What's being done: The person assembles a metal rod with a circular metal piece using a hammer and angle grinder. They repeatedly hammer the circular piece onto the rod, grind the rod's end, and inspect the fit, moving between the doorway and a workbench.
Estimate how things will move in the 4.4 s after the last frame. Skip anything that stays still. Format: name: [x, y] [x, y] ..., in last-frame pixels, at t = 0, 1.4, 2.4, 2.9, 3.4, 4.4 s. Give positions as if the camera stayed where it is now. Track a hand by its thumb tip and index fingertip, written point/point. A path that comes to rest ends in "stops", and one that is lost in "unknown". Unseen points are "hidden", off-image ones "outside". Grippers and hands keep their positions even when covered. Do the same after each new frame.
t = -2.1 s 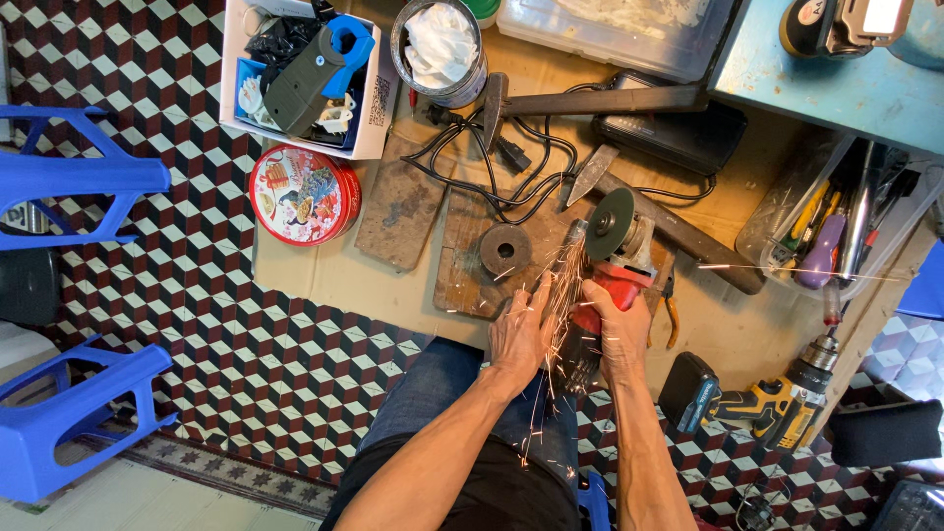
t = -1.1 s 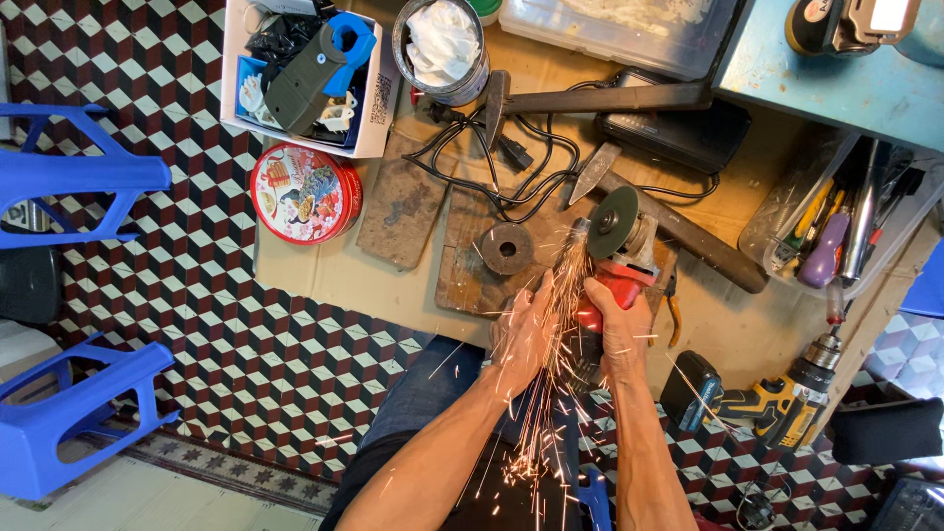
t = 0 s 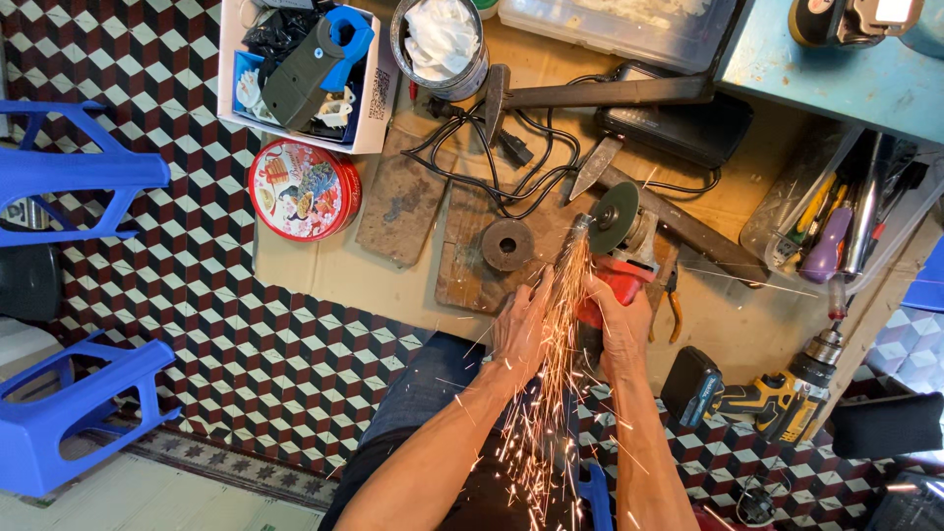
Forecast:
red and black angle grinder: [608, 292] [609, 291] [609, 293] [610, 293] [607, 290] [632, 303]
left hand: [546, 320]/[546, 266] [553, 318]/[546, 266] [557, 314]/[551, 265] [557, 317]/[551, 264] [559, 313]/[551, 265] [564, 313]/[554, 261]
right hand: [594, 279]/[602, 265] [595, 278]/[601, 267] [594, 280]/[600, 272] [595, 280]/[600, 273] [594, 280]/[599, 269] [619, 289]/[623, 278]

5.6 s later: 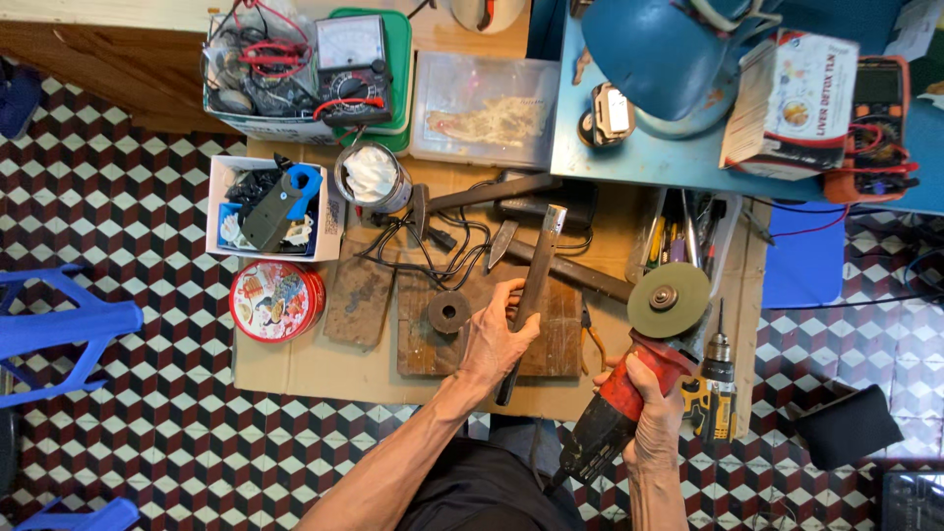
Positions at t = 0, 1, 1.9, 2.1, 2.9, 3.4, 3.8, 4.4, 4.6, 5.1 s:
red and black angle grinder: [631, 383] [660, 351] [743, 447] [751, 469] outside [888, 458] [874, 393] [819, 268] [812, 259] [815, 261]
hollow metal rod: [529, 302] [557, 280] [490, 321] [490, 321] [490, 321] [490, 321] [490, 321] [490, 303] [484, 301] [507, 297]
left hand: [536, 317]/[522, 284] [568, 288]/[551, 250] [561, 427]/[583, 381] [604, 526]/[635, 456] outside outside/[820, 525] [876, 509]/[820, 427] [490, 339]/[458, 329] [490, 333]/[455, 323] [501, 325]/[482, 313]
right hand: [634, 363]/[631, 354] [658, 328]/[654, 318] [752, 423]/[742, 410] [765, 441]/[743, 428] [848, 530]/[803, 500] [889, 441]/[838, 426] [816, 390]/[842, 386] [786, 278]/[820, 271] [779, 268]/[815, 260] [786, 282]/[837, 269]

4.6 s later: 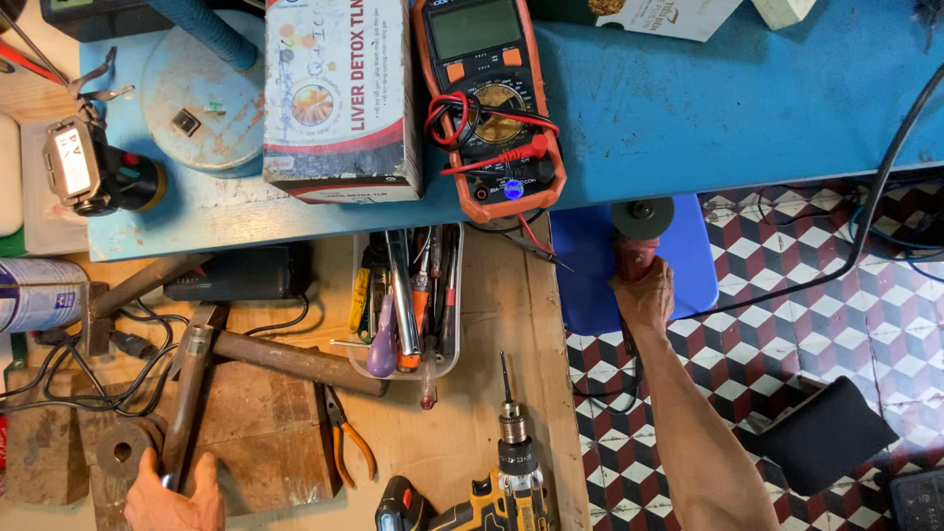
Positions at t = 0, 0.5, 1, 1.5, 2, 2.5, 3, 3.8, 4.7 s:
red and black angle grinder: [637, 254] [630, 258] [576, 302] stops
hollow metal rod: [184, 410] [193, 405] outside outside outside outside [50, 525] outside outside
cross-peen hammer with dark handle: [140, 285] [140, 285] [140, 285] [140, 285] [140, 285] [151, 266] [206, 443] [241, 454] [175, 461]
left hand: [213, 447]/[144, 450] [196, 443]/[162, 434] outside outside outside outside [79, 515]/[92, 497] outside/[82, 503] [77, 530]/[85, 493]
right hand: [606, 272]/[650, 252] [607, 292]/[672, 260] [506, 511]/[530, 461] outside outside [88, 291]/[85, 280] [139, 472]/[164, 450] [166, 493]/[207, 474] [113, 499]/[131, 466]

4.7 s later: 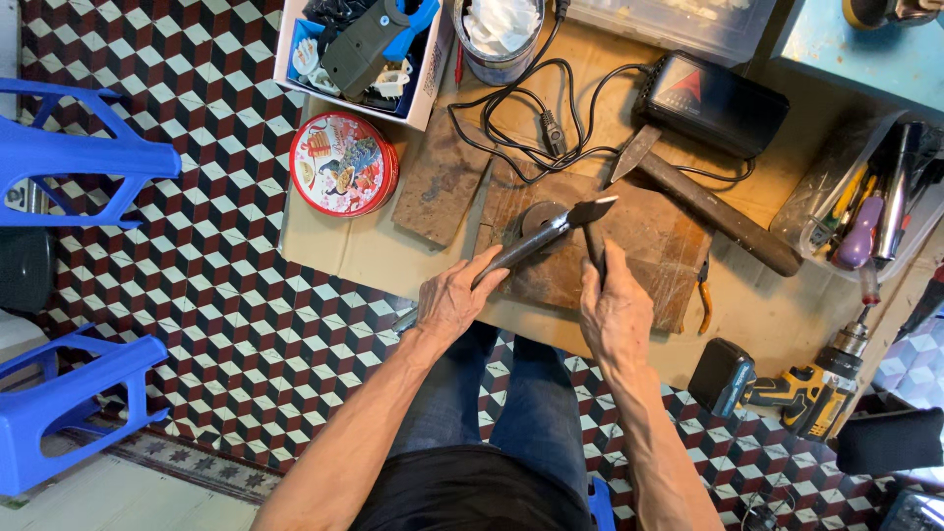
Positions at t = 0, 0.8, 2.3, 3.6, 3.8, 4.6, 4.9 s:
hollow metal rod: [487, 271] [491, 268] [494, 257] [519, 285] [528, 276] [541, 257] [545, 261]
cross-peen hammer with dark handle: [597, 255] [600, 254] [633, 332] [639, 429] [612, 450] [664, 382] [668, 380]
left hand: [502, 275]/[495, 247] [500, 272]/[495, 257] [521, 249]/[496, 270] [541, 287]/[555, 254] [550, 276]/[558, 243] stops
right hand: [587, 267]/[601, 247] [582, 267]/[594, 250] [622, 344]/[625, 332] [629, 437]/[651, 382] [596, 474]/[609, 409] [645, 412]/[618, 331] [653, 420]/[629, 340]

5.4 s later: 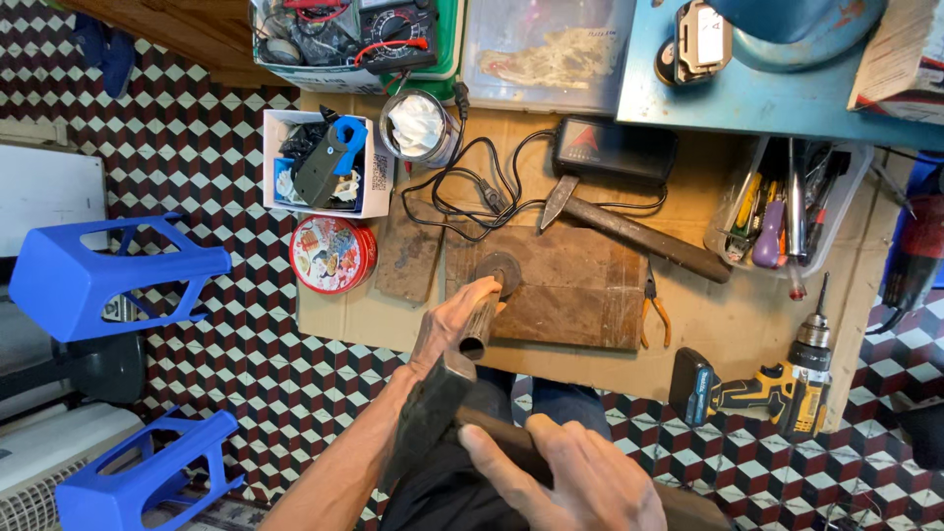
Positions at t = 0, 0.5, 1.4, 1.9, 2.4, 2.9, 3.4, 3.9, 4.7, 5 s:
hollow metal rod: [481, 317] [484, 316] [442, 405] [418, 367] [437, 325] [419, 326] [403, 326] [402, 295] [420, 263] [486, 275]
round grooved metal pulley: [497, 274] [497, 274] [507, 284] [560, 292] [584, 292] [540, 311] [426, 267] [304, 289] [341, 283] [391, 227]
cross-peen hammer with dark handle: [524, 450] [619, 374] [606, 313] [634, 365] [634, 365] [634, 365] [634, 365] [628, 253] [615, 288] [625, 422]
cross-peen hammer with brown wooden handle: [631, 232] [631, 232] [631, 232] [631, 232] [631, 232] [631, 232] [625, 224] [639, 224] [620, 267] [646, 399]
left hand: [491, 314]/[494, 282] [504, 305]/[489, 282] [485, 357]/[476, 339] [462, 360]/[456, 336] [446, 326]/[458, 311] [507, 345]/[501, 306] [437, 306]/[427, 287] [343, 294]/[338, 277] [344, 271]/[354, 266] [404, 240]/[413, 240]
right hand: [538, 436]/[482, 396] [606, 394]/[627, 346] [581, 308]/[591, 282] [592, 274]/[547, 268] [592, 301]/[581, 262] [472, 364]/[539, 276] [621, 256]/[634, 248] [599, 256]/[605, 229] [596, 286]/[619, 252] [623, 416]/[634, 388]

